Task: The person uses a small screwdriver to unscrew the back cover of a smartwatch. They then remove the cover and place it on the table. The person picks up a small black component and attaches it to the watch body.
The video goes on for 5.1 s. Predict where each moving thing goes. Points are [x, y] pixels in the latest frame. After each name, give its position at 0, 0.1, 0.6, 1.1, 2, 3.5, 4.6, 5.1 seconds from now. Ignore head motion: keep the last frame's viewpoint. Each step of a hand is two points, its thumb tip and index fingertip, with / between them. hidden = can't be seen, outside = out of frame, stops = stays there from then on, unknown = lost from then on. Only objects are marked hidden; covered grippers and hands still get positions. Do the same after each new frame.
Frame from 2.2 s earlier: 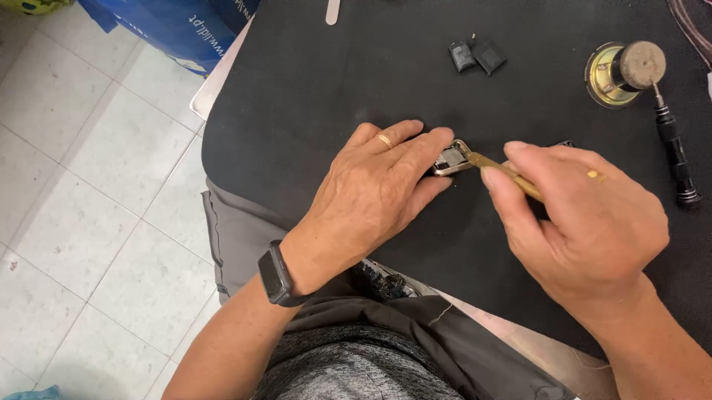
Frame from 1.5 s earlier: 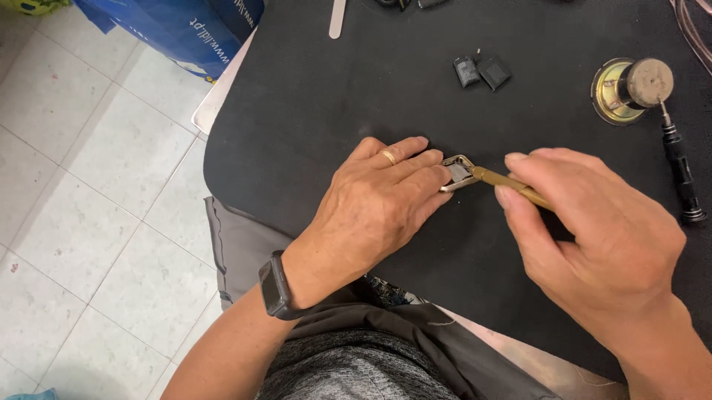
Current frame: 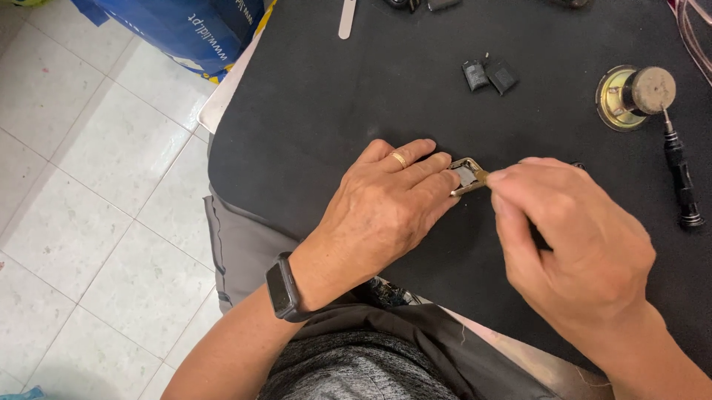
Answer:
gold smartwatch body: [464, 177] [463, 177] [463, 178] [463, 177] [463, 182] [489, 210] [489, 198] [503, 210]
small gold screwdriver: [489, 179] [491, 178] [527, 202] [537, 198] [540, 208] [603, 234] [602, 227] [614, 237]
left hand: [461, 187]/[453, 177] [458, 188]/[452, 175] [460, 187]/[452, 177] [458, 188]/[451, 177] [455, 197]/[454, 179] [467, 200]/[508, 202] [468, 192]/[460, 197] [499, 216]/[522, 196]
right hand: [512, 178]/[499, 179] [506, 167]/[522, 176] [513, 180]/[516, 180] [511, 169]/[538, 174] [535, 186]/[530, 192] [571, 223]/[584, 181] [579, 215]/[592, 171] [589, 212]/[604, 182]

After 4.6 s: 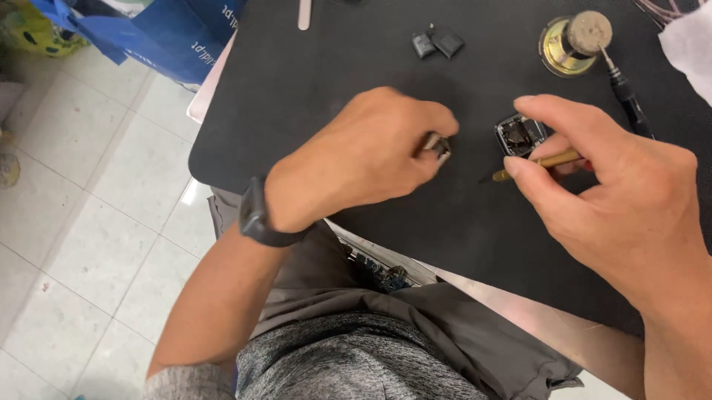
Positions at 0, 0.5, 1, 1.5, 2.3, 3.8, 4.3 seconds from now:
gold smartwatch body: [436, 148] [447, 155] [451, 155] [443, 152] [437, 146] [426, 177] [428, 176]
small gold screwdriver: [545, 162] [552, 166] [519, 166] [523, 161] [509, 165] [490, 182] [496, 175]
left hand: [419, 146]/[409, 149] [444, 161]/[462, 140] [441, 162]/[465, 146] [435, 152]/[459, 138] [430, 137]/[442, 118] [414, 196]/[456, 167] [411, 198]/[459, 169]
right hand: [526, 155]/[525, 110] [529, 148]/[531, 115] [495, 146]/[512, 117] [511, 137]/[527, 114] [499, 139]/[503, 126] [460, 165]/[476, 139] [482, 150]/[488, 129]

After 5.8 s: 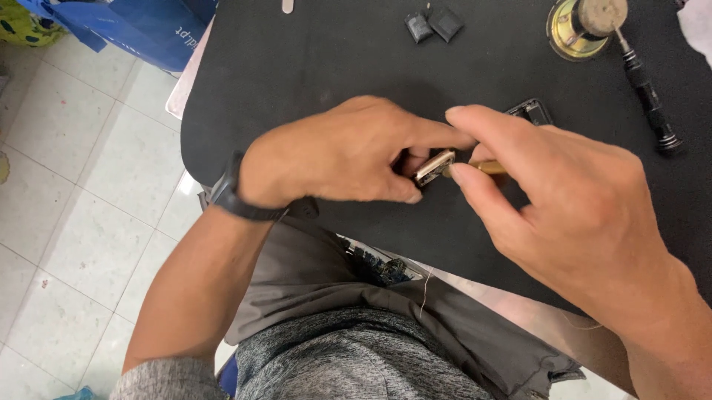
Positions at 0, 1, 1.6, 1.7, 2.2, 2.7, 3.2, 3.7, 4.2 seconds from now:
small gold screwdriver: [487, 168] hidden [465, 158] hidden hidden hidden [460, 156] [449, 166] [454, 162]
left hand: [419, 194]/[446, 170] [420, 182]/[434, 156] stops
right hand: [470, 159]/[461, 121] [466, 136]/[444, 131] [453, 150]/[429, 119] [436, 141]/[431, 130] [439, 148]/[419, 132] [448, 151]/[412, 128] [443, 148]/[421, 125] [457, 170]/[409, 135] [455, 165]/[418, 135]

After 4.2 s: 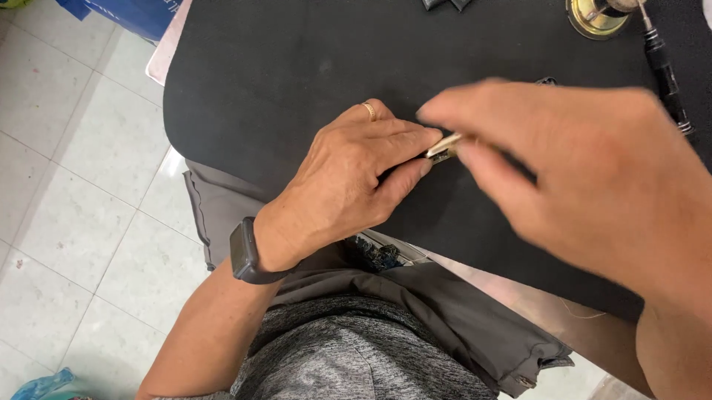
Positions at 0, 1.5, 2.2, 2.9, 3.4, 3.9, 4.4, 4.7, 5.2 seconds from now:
small gold screwdriver: [468, 139] [484, 133] [479, 137] [474, 142] [480, 133] [477, 136] [465, 143] [483, 135] [477, 135]
right hand: [469, 142]/[430, 109] [468, 129]/[448, 99] [465, 153]/[429, 124] [455, 141]/[448, 101] [471, 131]/[443, 96] [443, 136]/[435, 94] [467, 152]/[421, 102] [468, 132]/[441, 92] [450, 124]/[452, 113]

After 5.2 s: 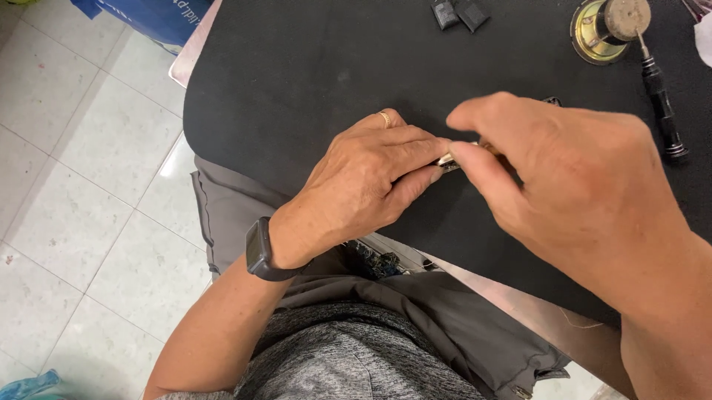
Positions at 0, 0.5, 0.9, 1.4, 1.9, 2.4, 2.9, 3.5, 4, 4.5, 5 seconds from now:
small gold screwdriver: [488, 148] [489, 155] [481, 157] [482, 156] [483, 156] [484, 155] [492, 154] [502, 154] [496, 156] [489, 158] [483, 159]
right hand: [464, 136]/[466, 125] [488, 145]/[456, 122] [477, 157]/[450, 121] [479, 157]/[448, 113] [460, 139]/[469, 128] [480, 157]/[458, 122] [474, 137]/[470, 119] [472, 146]/[468, 122] [465, 144]/[462, 144] [464, 136]/[466, 146] [488, 158]/[448, 118]

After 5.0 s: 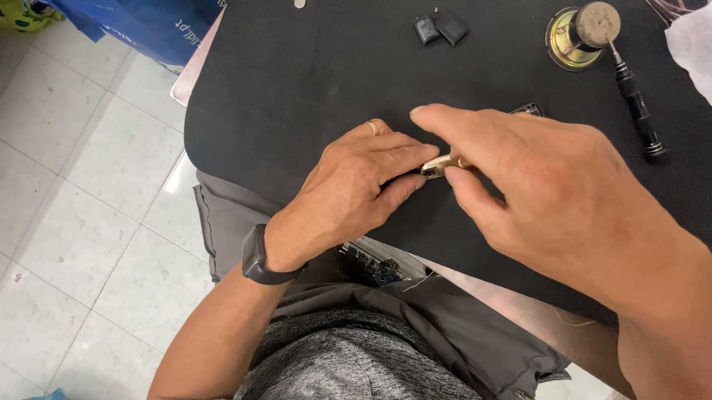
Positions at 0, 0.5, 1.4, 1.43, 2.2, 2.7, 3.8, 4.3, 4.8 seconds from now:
left hand: [424, 178]/[441, 152] [423, 174]/[439, 159] [426, 173]/[444, 150] [425, 173]/[446, 151] [422, 172]/[441, 158] [426, 177]/[426, 177] [424, 176]/[437, 164] [426, 178]/[440, 151] [423, 174]/[440, 149]
right hand: [466, 161]/[425, 124] [439, 152]/[407, 136] [437, 143]/[428, 133] [442, 147]/[424, 135] [441, 137]/[441, 139] [449, 147]/[423, 144] [453, 159]/[427, 144] [464, 132]/[461, 129] [445, 136]/[459, 141]

